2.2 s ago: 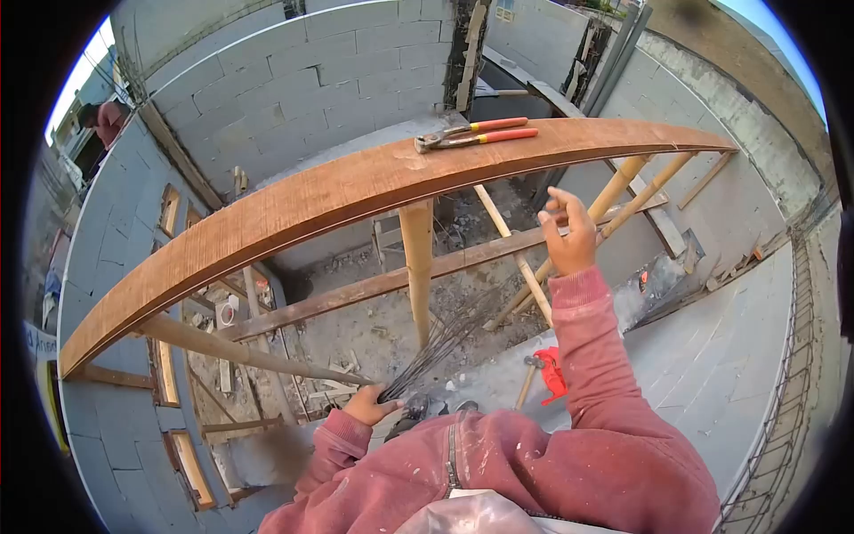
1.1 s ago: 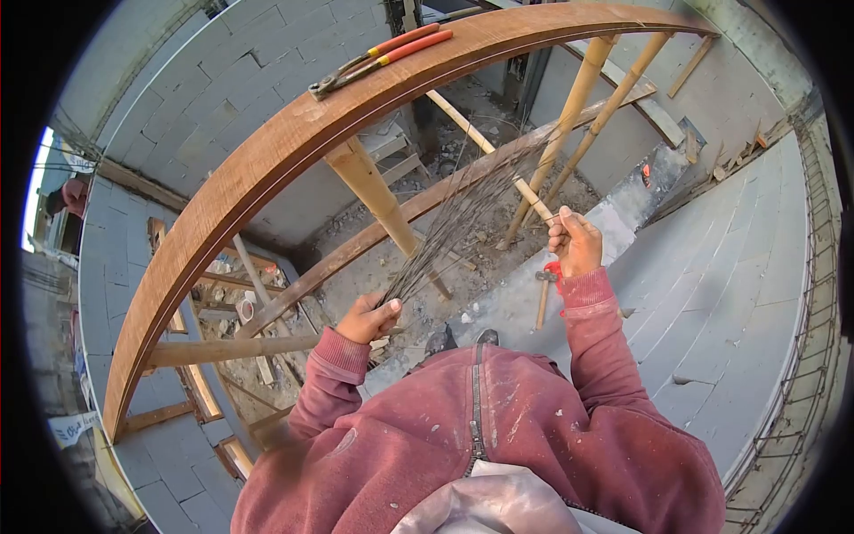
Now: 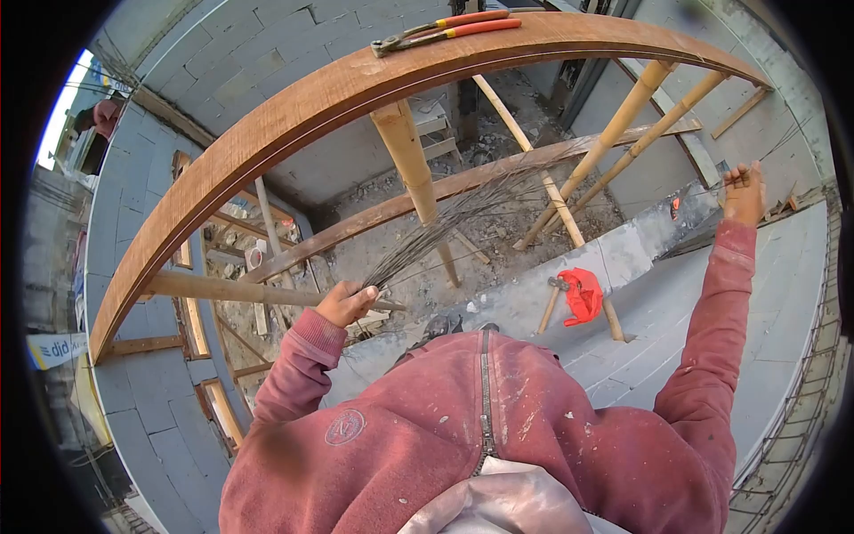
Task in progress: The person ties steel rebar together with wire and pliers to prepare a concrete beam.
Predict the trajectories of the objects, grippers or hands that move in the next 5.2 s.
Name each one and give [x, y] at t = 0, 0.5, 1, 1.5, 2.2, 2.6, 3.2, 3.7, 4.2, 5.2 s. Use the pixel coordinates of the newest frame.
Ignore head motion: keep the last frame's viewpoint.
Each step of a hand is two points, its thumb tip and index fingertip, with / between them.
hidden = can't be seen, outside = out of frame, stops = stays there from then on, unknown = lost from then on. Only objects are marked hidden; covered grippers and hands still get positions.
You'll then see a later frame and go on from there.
bundle of dark tie wires: [440, 230] [464, 233] [440, 211] [355, 267] [316, 195] [318, 207] [311, 189] [304, 184] [330, 225] [206, 241]
single strand of tie wire: [640, 222] [641, 234] [641, 243] [641, 251] [362, 210] [385, 201] [367, 191] [371, 209] [451, 213] [562, 269]
left hand: [377, 287]/[366, 310] [396, 274]/[387, 301] [381, 269]/[371, 295] [293, 316]/[292, 317] [245, 265]/[243, 299] [244, 268]/[242, 303] [245, 255]/[244, 296] [241, 252]/[237, 295] [257, 271]/[253, 300] [180, 378]/[196, 367]
right hand: [755, 164]/[749, 164] [489, 241]/[474, 244] [456, 232]/[443, 238] [765, 285]/[760, 276] [370, 226]/[368, 208] [399, 212]/[403, 201] [365, 207]/[375, 202] [379, 243]/[377, 238] [475, 203]/[478, 199] [638, 132]/[588, 131]

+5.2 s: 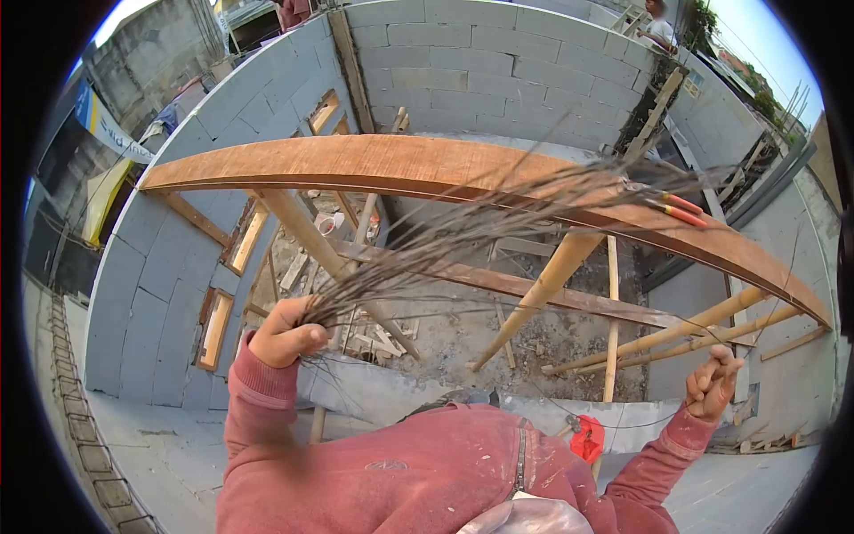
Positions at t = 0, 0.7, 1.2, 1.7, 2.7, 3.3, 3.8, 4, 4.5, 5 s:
bundle of dark tie wires: [447, 240] [224, 174] [325, 142] [409, 128] [423, 134] [418, 150] [403, 145] [400, 150] [400, 150] hidden
single strand of tie wire: [654, 422] [696, 425] [679, 441] [647, 466] [409, 56] [562, 347] [441, 76] [576, 217] [589, 372] [662, 504]
right hand: [740, 363]/[717, 348] [731, 403]/[719, 393] [718, 394]/[707, 386] [697, 403]/[686, 401] [451, 97]/[445, 90] [433, 138]/[441, 143] [439, 93]/[448, 95] [585, 95]/[578, 98] [580, 397]/[588, 395] [632, 517]/[632, 508]

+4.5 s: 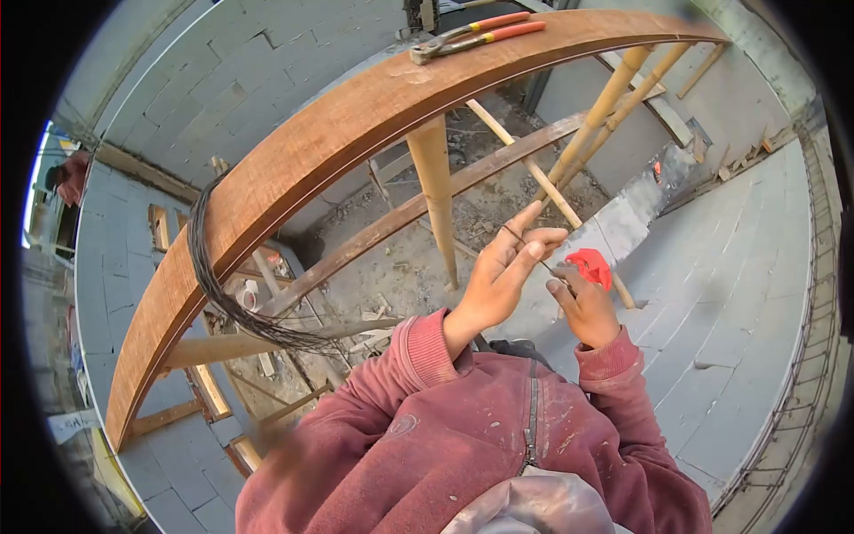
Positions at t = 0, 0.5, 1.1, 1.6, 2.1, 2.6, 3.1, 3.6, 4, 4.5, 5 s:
single strand of tie wire: [540, 262] [711, 312] [711, 434] outside outside hidden hidden outside outside outside outside
left hand: [534, 241]/[538, 210] [732, 268]/[737, 263] [765, 448]/[777, 448] unknown
right hand: [552, 287]/[558, 274] [691, 341]/[685, 331] [689, 451]/[692, 442] outside outside unknown

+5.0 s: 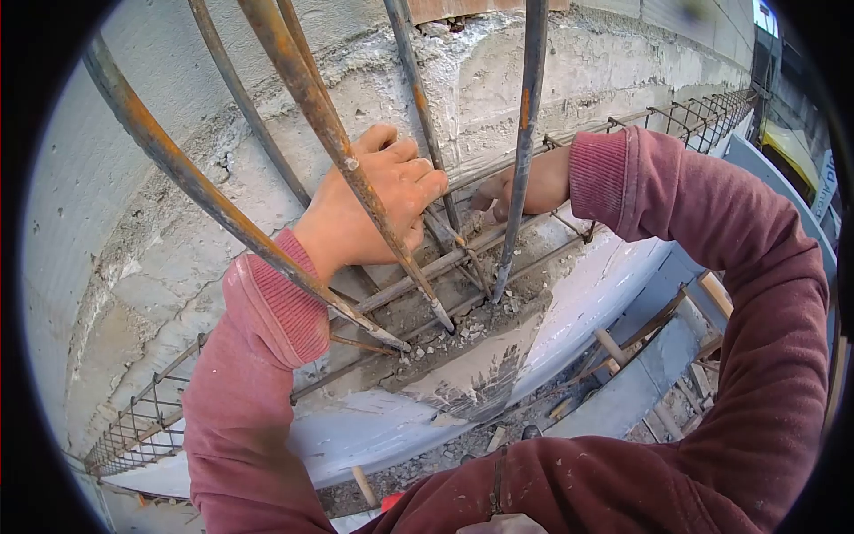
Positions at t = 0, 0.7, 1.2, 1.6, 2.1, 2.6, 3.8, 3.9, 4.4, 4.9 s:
single strand of tie wire: [463, 200] [473, 191] [458, 191] [437, 186] [445, 188] [452, 190] [460, 201] [462, 202] [465, 204] [470, 199]
left hand: [407, 216]/[423, 191] [428, 213]/[431, 186] [435, 209]/[433, 171] [387, 187]/[417, 160] [407, 186]/[421, 179] [398, 188]/[410, 182] [437, 194]/[443, 179] [443, 189]/[449, 181] [431, 228]/[446, 159] [431, 216]/[450, 177]
right hand: [486, 226]/[465, 209] [513, 220]/[503, 205] [503, 208]/[477, 204] [498, 211]/[463, 206] [500, 213]/[458, 202] [508, 194]/[485, 192] [488, 218]/[483, 213] [484, 218]/[483, 214] [491, 203]/[487, 195] [504, 211]/[485, 212]

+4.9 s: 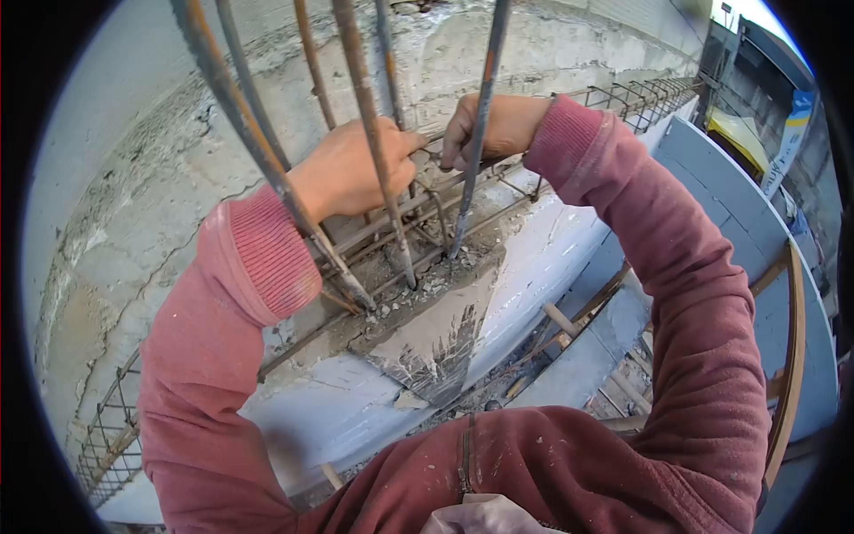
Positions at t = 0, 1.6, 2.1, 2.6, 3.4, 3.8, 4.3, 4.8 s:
pincer pliers with red-orange handles: hidden hidden hidden hidden [509, 123] [503, 134] [514, 134] [508, 154]
single strand of tie wire: [431, 154] hidden hidden hidden [405, 153] [405, 155] [412, 148] [610, 266]

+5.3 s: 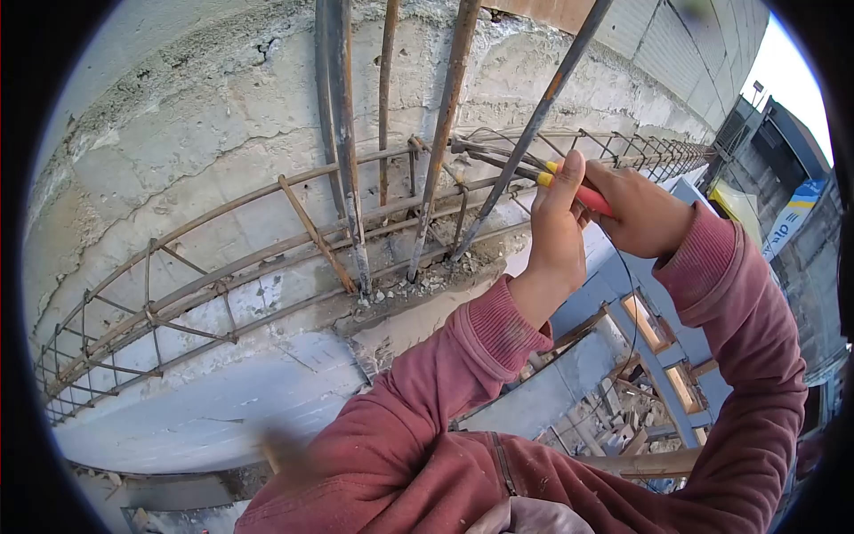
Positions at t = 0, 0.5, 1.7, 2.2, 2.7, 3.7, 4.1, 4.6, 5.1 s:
pincer pliers with red-orange handles: [543, 172] [551, 165] [549, 162] [548, 163] [583, 239] [585, 351] [536, 371] [686, 137] [576, 184]
single strand of tie wire: [627, 274] [676, 278] [708, 122] hidden hidden hidden [515, 385] [518, 366] [511, 346]
left hand: [558, 155]/[581, 159] [557, 167]/[579, 169] [556, 131]/[581, 141] [553, 123]/[583, 137] [597, 232]/[604, 228] [583, 339]/[589, 335] [530, 363]/[524, 358] [493, 334]/[503, 329] [488, 313]/[502, 290]
right hand: [598, 210]/[587, 181] [604, 208]/[603, 205] [629, 226]/[624, 207] [643, 227]/[636, 207] [581, 315]/[611, 275] [583, 411]/[581, 378] [516, 393]/[514, 380] [669, 132]/[666, 122] [557, 260]/[584, 218]

